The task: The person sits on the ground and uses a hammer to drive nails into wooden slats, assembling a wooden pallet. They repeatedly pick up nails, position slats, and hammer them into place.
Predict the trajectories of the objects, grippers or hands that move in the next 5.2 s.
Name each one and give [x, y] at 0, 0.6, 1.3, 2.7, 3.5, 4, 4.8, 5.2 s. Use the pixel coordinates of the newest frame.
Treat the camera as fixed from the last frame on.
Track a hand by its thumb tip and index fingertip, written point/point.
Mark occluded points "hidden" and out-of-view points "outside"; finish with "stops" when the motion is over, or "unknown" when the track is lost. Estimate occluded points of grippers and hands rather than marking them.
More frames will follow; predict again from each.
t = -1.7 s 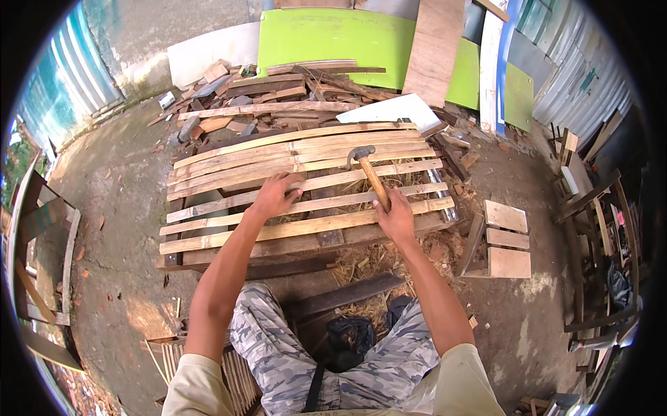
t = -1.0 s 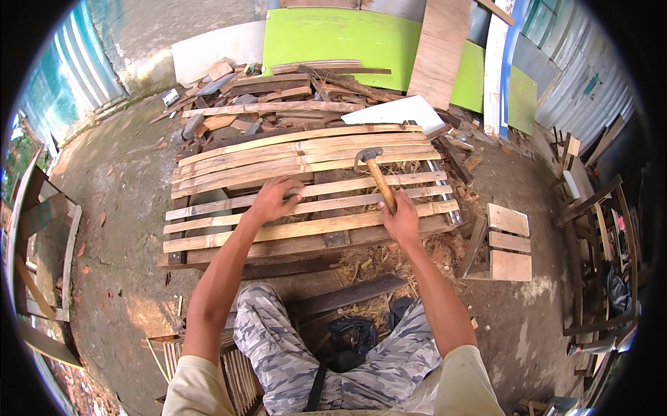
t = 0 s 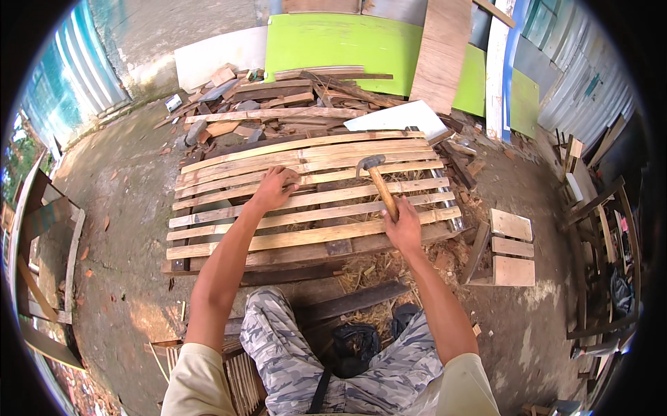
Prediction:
left hand: [296, 188]/[297, 178] [293, 173]/[291, 162] [295, 167]/[293, 162] [290, 149]/[287, 142] [321, 184]/[320, 172] [335, 217]/[336, 207] [331, 220]/[334, 211] [318, 204]/[321, 194]

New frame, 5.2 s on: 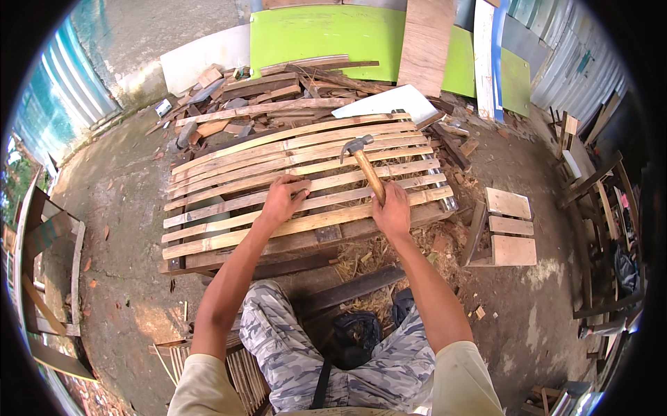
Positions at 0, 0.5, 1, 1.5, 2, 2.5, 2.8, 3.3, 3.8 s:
left hand: [307, 193]/[310, 183] [307, 195]/[309, 184] [295, 177]/[295, 170] [296, 180]/[295, 173] [302, 196]/[301, 188] [301, 198]/[302, 187] [297, 201]/[296, 190] [293, 198]/[292, 192] [287, 185]/[289, 175]

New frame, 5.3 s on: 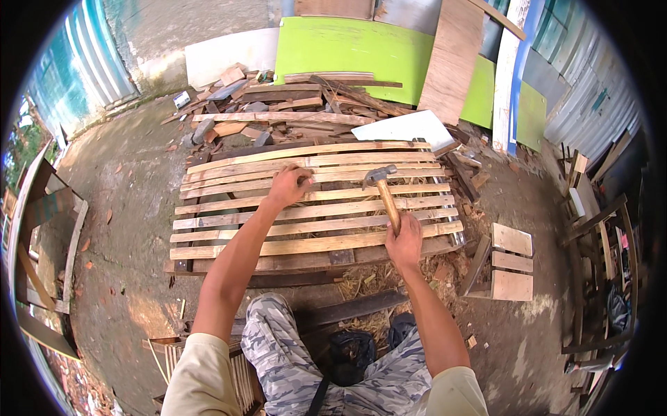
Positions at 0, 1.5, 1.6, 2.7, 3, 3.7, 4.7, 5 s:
left hand: [311, 182]/[309, 177] [317, 189]/[319, 179] [317, 188]/[319, 179] [320, 194]/[321, 184] [324, 202]/[325, 195] [322, 189]/[323, 180] [287, 205]/[290, 196] [290, 198]/[289, 190]

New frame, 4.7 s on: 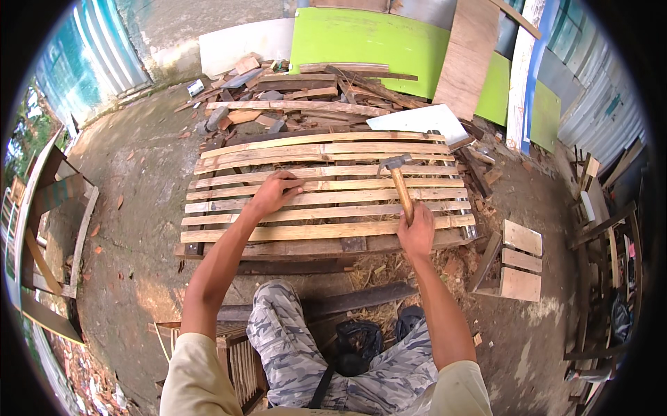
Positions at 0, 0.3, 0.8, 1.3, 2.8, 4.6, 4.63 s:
left hand: [300, 191]/[303, 183] [304, 185]/[303, 176] [326, 170]/[325, 162] [314, 163]/[317, 158] [328, 152]/[330, 144] stops

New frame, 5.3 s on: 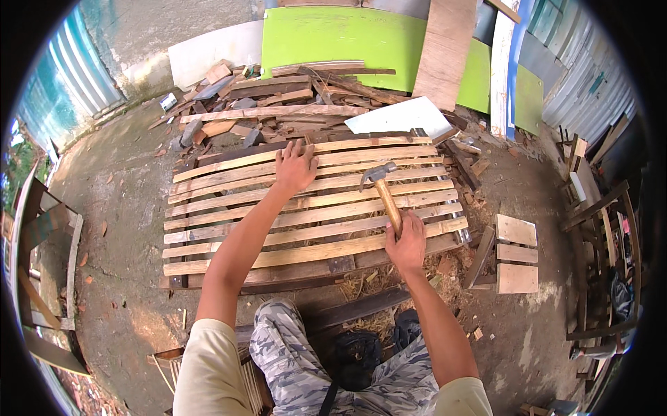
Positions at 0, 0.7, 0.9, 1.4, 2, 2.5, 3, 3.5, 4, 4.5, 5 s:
claw hammer with wooden handle: [387, 194] [385, 194] [395, 197] [391, 193] [388, 193] [381, 190] [379, 189] [377, 190] [378, 190] [381, 191] [404, 238]
left hand: [314, 159]/[309, 143] [218, 166]/[199, 164] [181, 185]/[168, 195] [179, 188]/[171, 190] [197, 182]/[179, 175] [354, 243]/[348, 217] [353, 241]/[347, 218] [351, 225]/[344, 203] [351, 226]/[345, 205] [359, 235]/[359, 222] [364, 249]/[361, 232]
right hand: [392, 225]/[401, 220] [390, 224]/[400, 217] [392, 224]/[402, 215] [394, 223]/[404, 212] [392, 223]/[401, 213] [388, 221]/[398, 210] [386, 220]/[397, 214] [384, 221]/[395, 213] [384, 221]/[396, 214] [385, 222]/[396, 204] [403, 269]/[415, 252]

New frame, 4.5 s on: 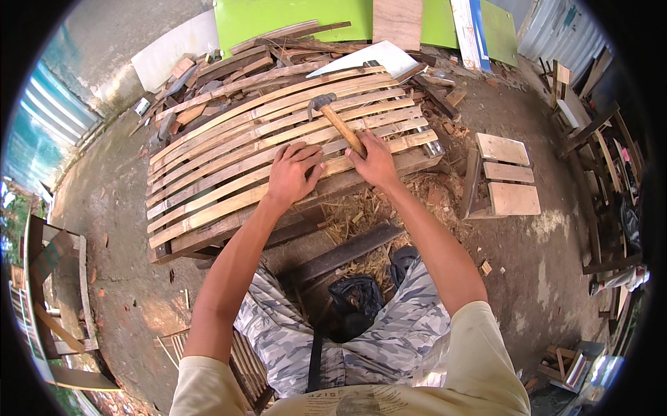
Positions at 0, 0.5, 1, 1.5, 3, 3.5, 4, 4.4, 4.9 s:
claw hammer with wooden handle: [337, 122] [369, 162] [359, 157] [353, 166] [351, 201] [355, 199] [347, 202] stops
black plastic bag: [356, 295] [356, 295] [364, 298] [367, 302] [367, 276] stops
left hand: [320, 166]/[319, 154] [327, 178]/[320, 162] [358, 291]/[373, 276] [373, 284]/[374, 281] [358, 278]/[353, 278] [360, 276]/[359, 276] [361, 274]/[360, 275] [362, 271]/[360, 270] [366, 269]/[361, 266]
right hand: [347, 151]/[357, 133] [374, 194]/[385, 175] [367, 188]/[383, 188] [364, 190]/[376, 189] [385, 207]/[386, 196] [390, 205]/[390, 196] [380, 208]/[382, 197] stops

